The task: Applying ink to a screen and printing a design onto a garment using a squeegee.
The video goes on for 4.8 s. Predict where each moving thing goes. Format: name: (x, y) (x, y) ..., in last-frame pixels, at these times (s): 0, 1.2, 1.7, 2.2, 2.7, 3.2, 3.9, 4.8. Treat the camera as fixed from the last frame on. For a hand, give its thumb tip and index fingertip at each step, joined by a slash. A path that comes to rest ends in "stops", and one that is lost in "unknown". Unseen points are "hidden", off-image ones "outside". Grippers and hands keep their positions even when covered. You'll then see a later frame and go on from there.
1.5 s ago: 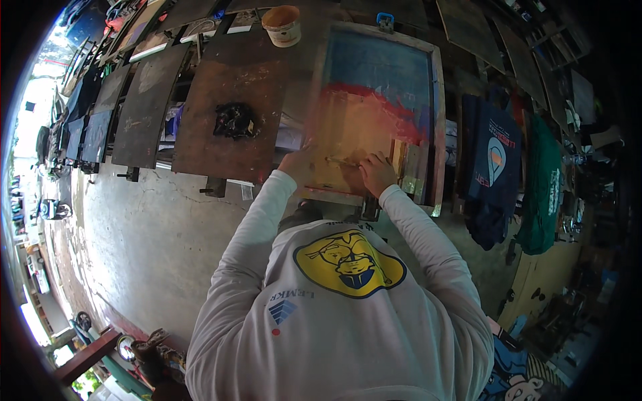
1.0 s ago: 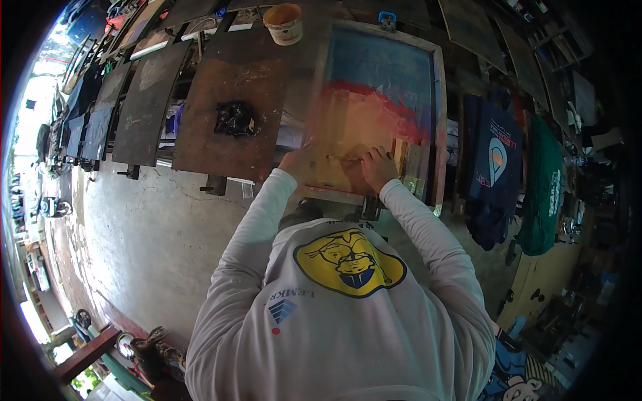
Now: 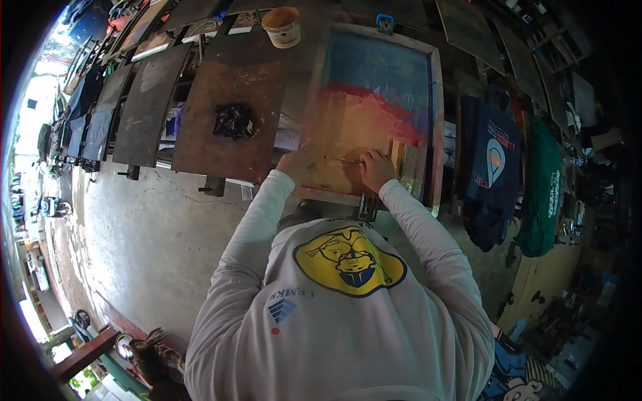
thin ink spatula: (346, 160) (353, 153) (355, 155) (358, 156) (359, 165) (364, 164) (358, 159) (356, 157)
left hand: (316, 168)/(316, 145) (316, 168)/(312, 141) (315, 167)/(312, 141) (313, 164)/(311, 136) (318, 166)/(315, 144) (314, 168)/(317, 149) (315, 179)/(308, 161) (313, 178)/(306, 162)
right hand: (362, 164)/(364, 161) (376, 162)/(378, 156) (377, 165)/(376, 156) (379, 167)/(379, 159) (378, 176)/(380, 170) (379, 178)/(378, 180) (376, 173)/(378, 172) (372, 168)/(376, 167)

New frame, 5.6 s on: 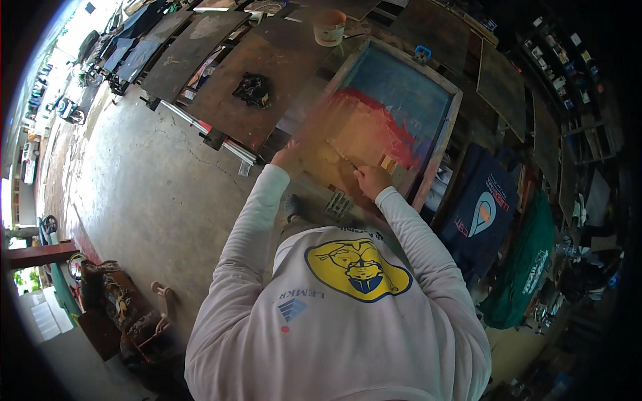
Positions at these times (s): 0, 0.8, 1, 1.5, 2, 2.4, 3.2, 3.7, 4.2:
left hand: (302, 162)/(303, 146) (308, 176)/(303, 150) (308, 174)/(305, 150) (301, 170)/(305, 152) (305, 174)/(305, 151) (320, 176)/(322, 156) (301, 176)/(304, 153) (299, 161)/(303, 150) (295, 166)/(305, 160)

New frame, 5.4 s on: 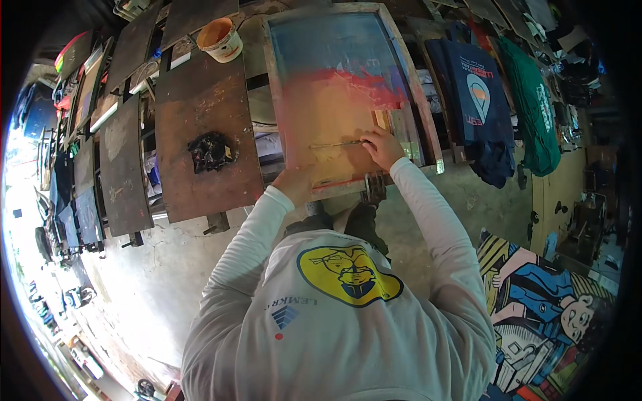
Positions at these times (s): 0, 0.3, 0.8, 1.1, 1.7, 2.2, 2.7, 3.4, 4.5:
thin ink spatula: (339, 144) (336, 147) (346, 146) (369, 153) (378, 92) (219, 47) (201, 42) stops
wooden-handled squeegee: (393, 128) (393, 128) (393, 128) (393, 128) (393, 128) hidden hidden (385, 138) (376, 134)
left hand: (311, 183)/(315, 172) (310, 182)/(312, 171) (312, 180)/(314, 170) (308, 179)/(310, 163) (324, 176)/(327, 157) (259, 198)/(260, 189) (221, 150)/(234, 142) (403, 108)/(401, 101) (396, 127)/(392, 113)
right hand: (365, 144)/(363, 138) (364, 150)/(362, 144) (374, 151)/(373, 145) (386, 149)/(381, 152) (384, 117)/(374, 112) (234, 54)/(229, 63) (307, 24)/(266, 33) (412, 163)/(420, 158) (403, 156)/(409, 143)

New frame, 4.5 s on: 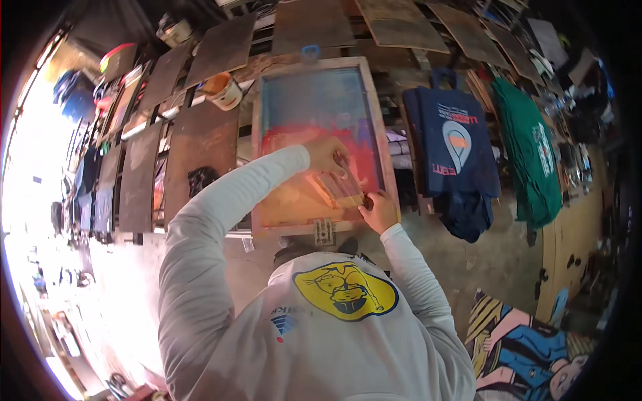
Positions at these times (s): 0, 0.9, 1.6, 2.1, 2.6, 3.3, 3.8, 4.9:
wooden-handled squeegee: (339, 184) (302, 172) (299, 189) (297, 176) (297, 131) (298, 172) (304, 169) (295, 162)
left hand: (340, 177)/(341, 164) (284, 177)/(280, 167) (285, 199)/(281, 188) (284, 185)/(280, 175) (289, 137)/(282, 129) (289, 183)/(282, 164) (287, 182)/(283, 162) (285, 175)/(280, 156)
right hand: (361, 206)/(367, 194) (315, 176)/(321, 169) (321, 193)/(324, 186) (320, 179)/(323, 172) (310, 129)/(320, 123) (318, 176)/(320, 167) (316, 174)/(321, 164) (311, 163)/(314, 155)

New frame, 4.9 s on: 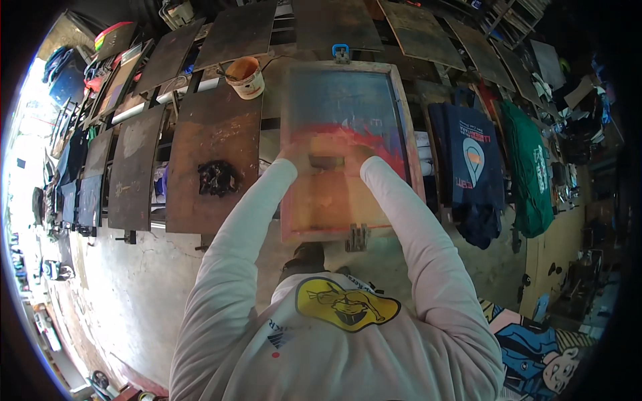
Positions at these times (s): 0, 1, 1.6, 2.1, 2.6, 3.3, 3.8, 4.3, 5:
wooden-handled squeegee: (326, 161) (326, 128) (327, 137) (325, 193) (326, 188) (345, 162) (339, 188) (343, 193) (321, 191)
left hand: (318, 174)/(311, 153) (319, 139)/(310, 129) (318, 147)/(310, 136) (318, 199)/(311, 184) (319, 195)/(316, 182) (335, 163)/(330, 153) (326, 187)/(327, 176) (339, 181)/(346, 180) (318, 174)/(325, 173)
right hand: (343, 164)/(345, 155) (340, 135)/(350, 127) (343, 147)/(348, 137) (351, 199)/(351, 191) (350, 192)/(353, 182) (359, 177)/(366, 172) (346, 206)/(358, 203) (334, 207)/(344, 213) (319, 206)/(330, 210)

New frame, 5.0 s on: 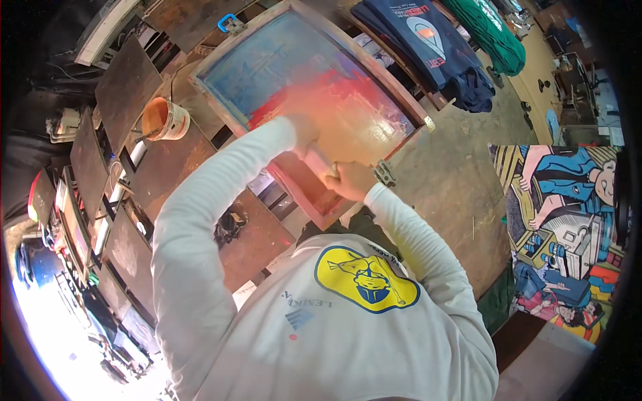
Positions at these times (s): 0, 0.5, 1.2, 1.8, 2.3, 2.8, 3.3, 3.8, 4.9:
wooden-handled squeegee: (317, 163) (328, 153) (359, 130) (360, 182) (335, 304) (353, 306) (368, 186) (336, 138) (328, 165)
left hand: (302, 151)/(307, 144) (311, 140)/(318, 137) (297, 189)/(278, 183) (350, 271)/(340, 268) (350, 352)/(338, 339) (343, 352)/(334, 336) (326, 280)/(322, 259) (308, 177)/(312, 175) (319, 180)/(313, 167)
right hand: (327, 178)/(338, 173) (337, 171)/(347, 166) (369, 152)/(369, 159) (384, 184)/(377, 198) (369, 295)/(359, 302) (388, 308)/(374, 312) (407, 205)/(396, 212) (366, 154)/(360, 155) (346, 160)/(336, 148)

